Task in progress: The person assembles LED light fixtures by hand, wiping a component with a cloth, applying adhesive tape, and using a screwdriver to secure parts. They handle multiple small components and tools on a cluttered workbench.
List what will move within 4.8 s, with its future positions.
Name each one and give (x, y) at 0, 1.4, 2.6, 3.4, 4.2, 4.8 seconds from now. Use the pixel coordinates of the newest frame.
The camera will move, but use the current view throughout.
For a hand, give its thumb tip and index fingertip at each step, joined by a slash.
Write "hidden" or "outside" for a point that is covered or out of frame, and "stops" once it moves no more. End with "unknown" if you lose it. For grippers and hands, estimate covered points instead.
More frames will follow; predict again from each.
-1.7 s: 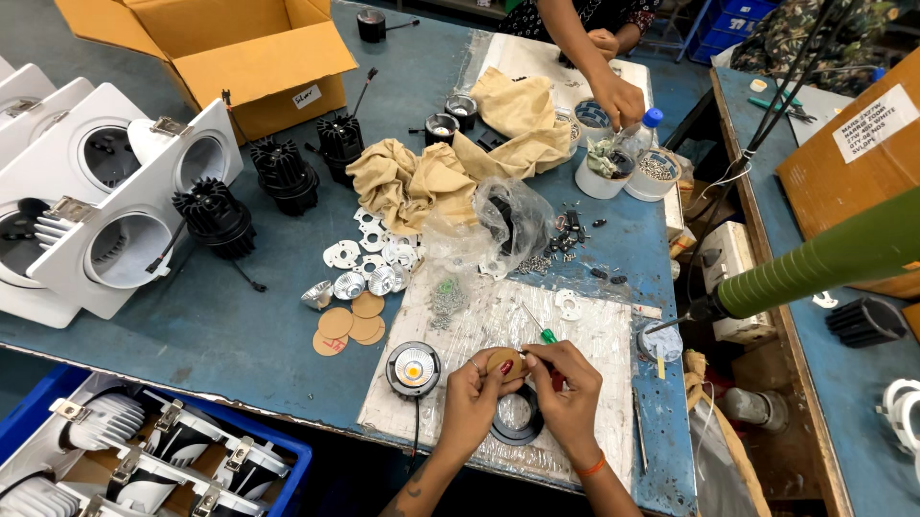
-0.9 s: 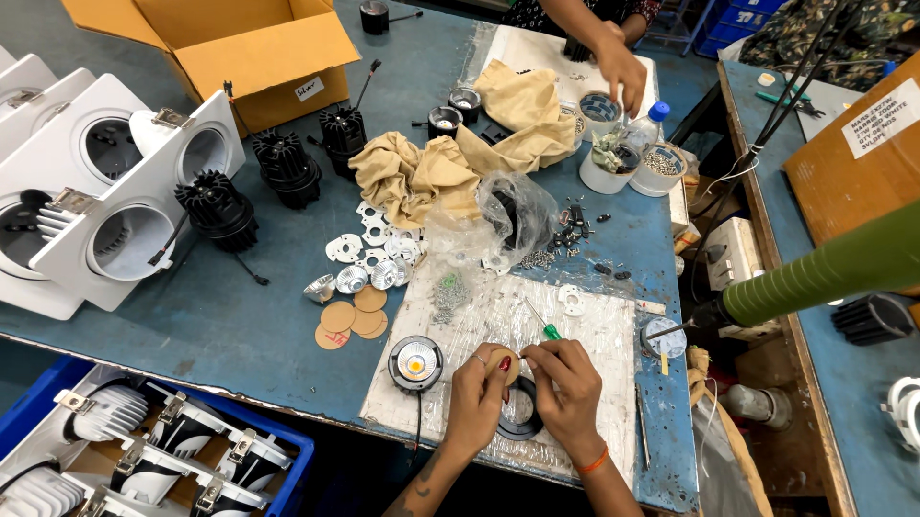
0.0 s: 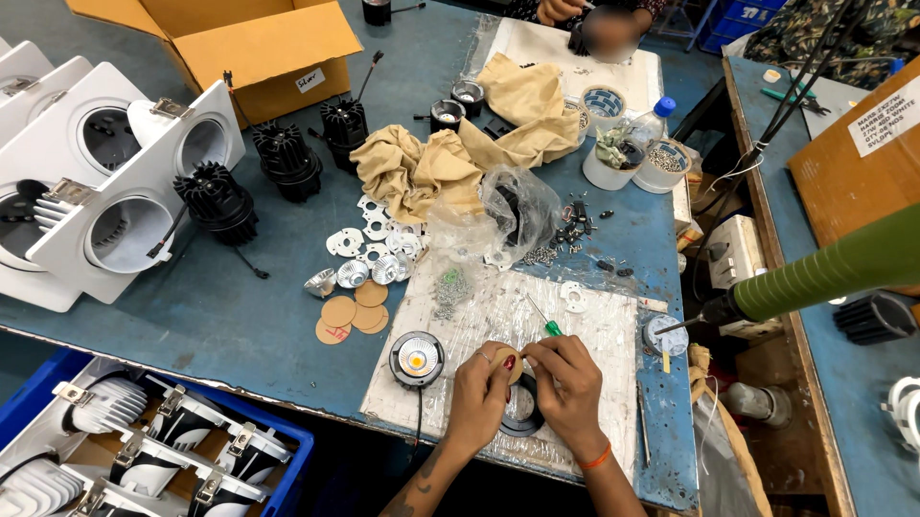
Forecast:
left hand: (507, 360)/(514, 358) (499, 354)/(508, 352) (508, 371)/(519, 339) (512, 365)/(513, 347) (506, 357)/(507, 344) (514, 363)/(508, 342)
right hand: (534, 358)/(527, 351) (552, 355)/(542, 349) (531, 358)/(538, 353) (528, 353)/(535, 344) (534, 368)/(532, 359) (534, 353)/(539, 349)

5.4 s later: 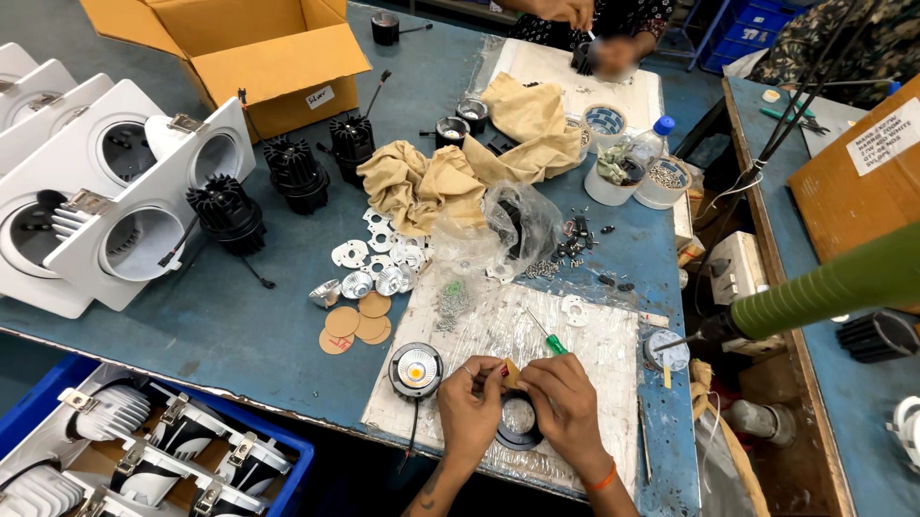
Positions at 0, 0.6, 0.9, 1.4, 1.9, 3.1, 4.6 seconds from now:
clear round lens disc: (507, 373) (518, 365) (521, 370) (506, 375) (509, 378) (505, 369) (521, 400)
brown round backing paper: (512, 373) (523, 363) (527, 369) (513, 378) (515, 396) (609, 369) hidden
left hand: (500, 367)/(501, 363) (512, 371)/(513, 369) (517, 377)/(516, 375) (500, 368)/(506, 366) (505, 384)/(516, 360) (502, 382)/(504, 342) (514, 409)/(524, 371)
right hand: (526, 382)/(524, 375) (541, 366)/(543, 361) (535, 366)/(540, 361) (530, 382)/(527, 374) (524, 392)/(522, 381) (628, 368)/(631, 361) (520, 434)/(531, 382)

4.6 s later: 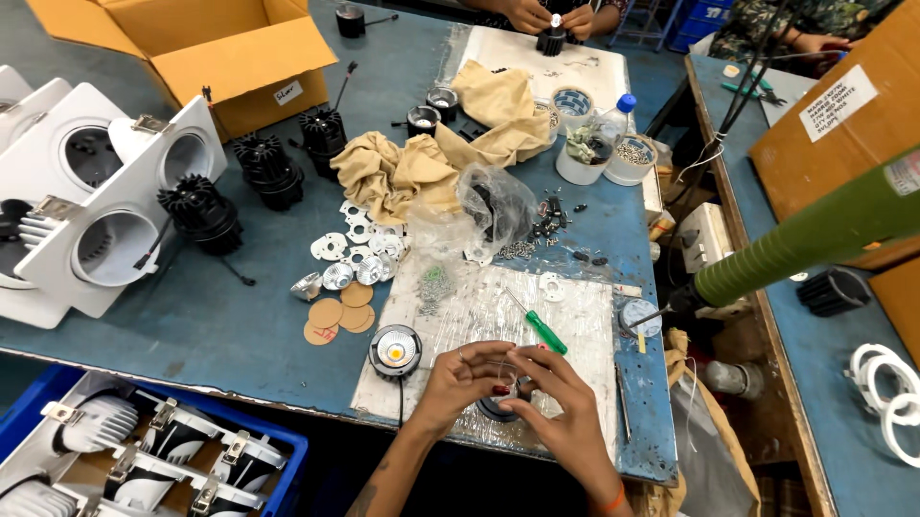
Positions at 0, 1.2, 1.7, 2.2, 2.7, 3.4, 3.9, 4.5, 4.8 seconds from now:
left hand: (500, 383)/(509, 347) (454, 336)/(481, 323) (459, 339)/(484, 323) (487, 422)/(485, 392) (497, 427)/(487, 389) (494, 425)/(486, 390) (479, 415)/(475, 378) (474, 419)/(473, 383) (432, 419)/(428, 399)
right hand: (506, 405)/(514, 355) (494, 406)/(501, 366) (501, 406)/(512, 366) (510, 425)/(513, 398) (508, 431)/(505, 386) (506, 428)/(505, 388) (499, 416)/(505, 378) stops

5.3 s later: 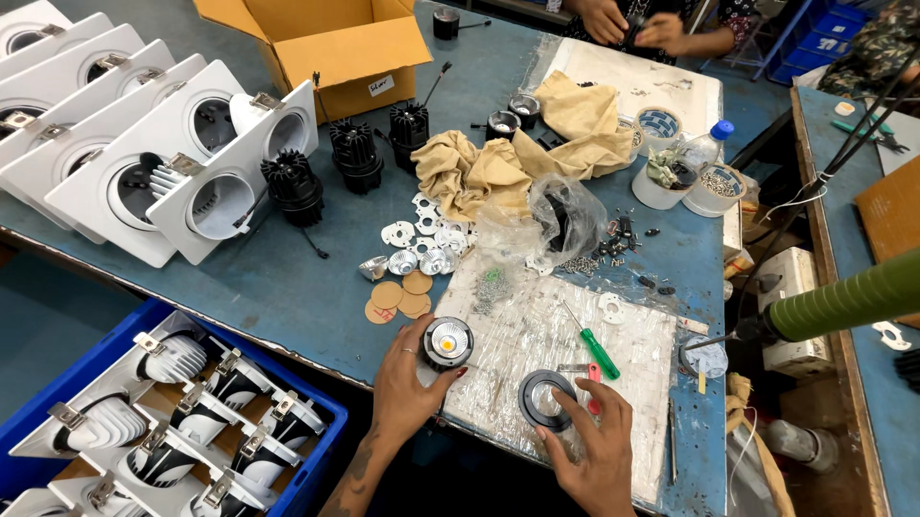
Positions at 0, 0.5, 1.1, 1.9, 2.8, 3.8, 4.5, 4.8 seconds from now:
black finned LED module with wire: (447, 343) (463, 357) (493, 381) (502, 380) (487, 365) stops
left hand: (462, 371)/(428, 314) (474, 382)/(450, 332) (507, 412)/(488, 351) (509, 416)/(500, 350) (485, 396)/(463, 333) (508, 453)/(506, 417) (515, 447)/(516, 419) (521, 422)/(525, 398)
right hand: (541, 431)/(558, 395) (544, 430)/(560, 394) (560, 423)/(575, 389) (575, 419)/(585, 389) (530, 427)/(572, 373) (528, 423)/(566, 377) (534, 427)/(573, 380) (532, 432)/(569, 384)

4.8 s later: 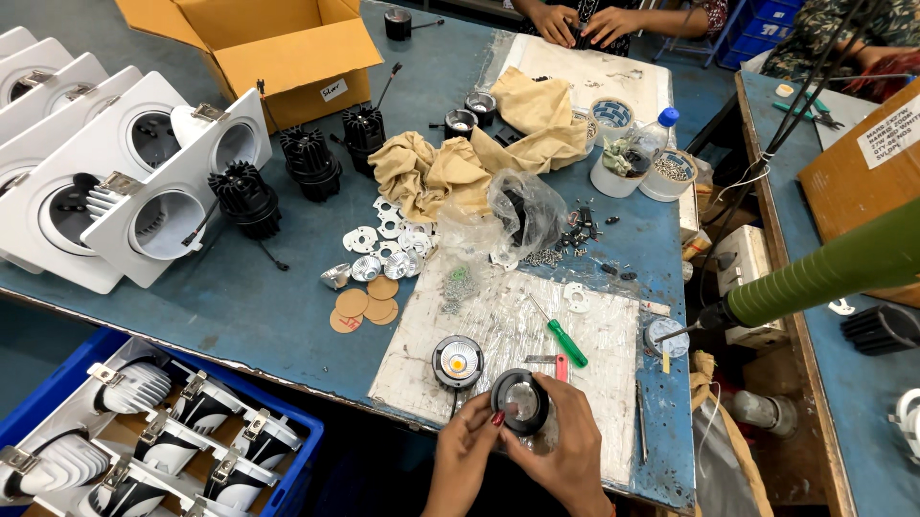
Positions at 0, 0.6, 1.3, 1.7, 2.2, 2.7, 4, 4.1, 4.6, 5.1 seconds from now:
black bezel ring: (520, 402) (515, 404) (515, 411) (518, 424) (519, 394) (522, 400) (515, 385) (517, 382) (507, 383) (503, 381)
black finned LED module with wire: (457, 362) (457, 362) (488, 396) (482, 402) (489, 389) (517, 391) (509, 377) (510, 375) (502, 375) (501, 375)
left hand: (497, 419)/(500, 395) (452, 411)/(411, 358) (486, 429)/(488, 364) (487, 420)/(489, 359) (490, 423)/(513, 360) (500, 413)/(543, 373) (503, 407)/(531, 345) (502, 405)/(534, 345) (492, 399)/(533, 353) (490, 395)/(531, 353)
right hand: (507, 429)/(539, 378) (501, 425)/(538, 370) (480, 428)/(515, 369) (477, 442)/(517, 379) (510, 430)/(560, 365) (503, 424)/(564, 360) (493, 407)/(554, 342) stops

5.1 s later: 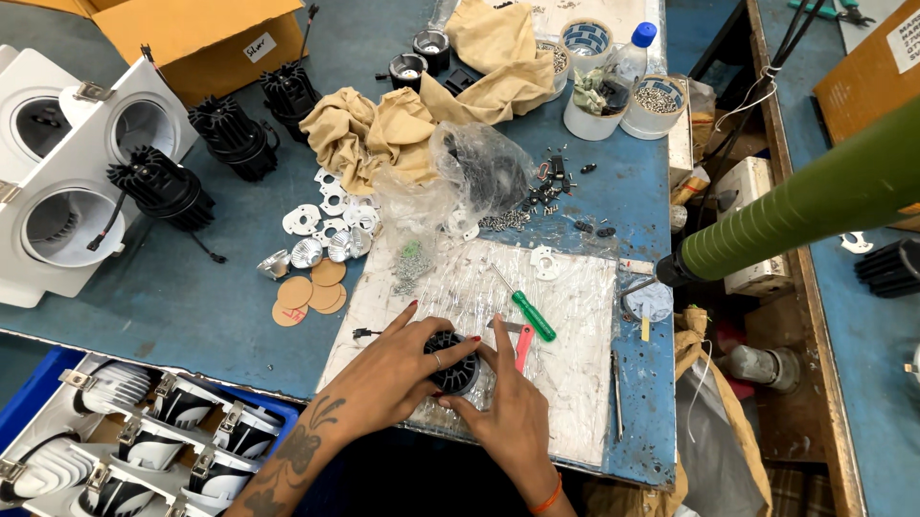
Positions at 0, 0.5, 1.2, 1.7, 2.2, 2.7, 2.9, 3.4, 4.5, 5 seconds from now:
black bezel ring: (454, 368) (453, 367) (445, 370) (445, 370) (445, 370) (445, 370) (445, 370) (445, 370) (433, 380) (433, 374)
black finned LED module with wire: (450, 362) (449, 360) (444, 362) (444, 362) (444, 362) (444, 362) (444, 362) (444, 362) (431, 371) (433, 365)
left hand: (433, 388)/(475, 340) (434, 386)/(474, 336) (418, 374)/(439, 311) (374, 297)/(377, 288) (389, 300)/(388, 293) (374, 288)/(372, 283) (367, 294)/(364, 289) (313, 352)/(322, 336) (390, 394)/(405, 356) (421, 419)/(427, 406)
right hand: (437, 402)/(503, 316) (436, 399)/(501, 315) (469, 381)/(503, 333) (532, 334)/(549, 317) (527, 331)/(541, 316) (523, 332)/(537, 318) (521, 331)/(538, 318) (523, 341)/(528, 319) (483, 397)/(501, 351) (439, 423)/(435, 406)

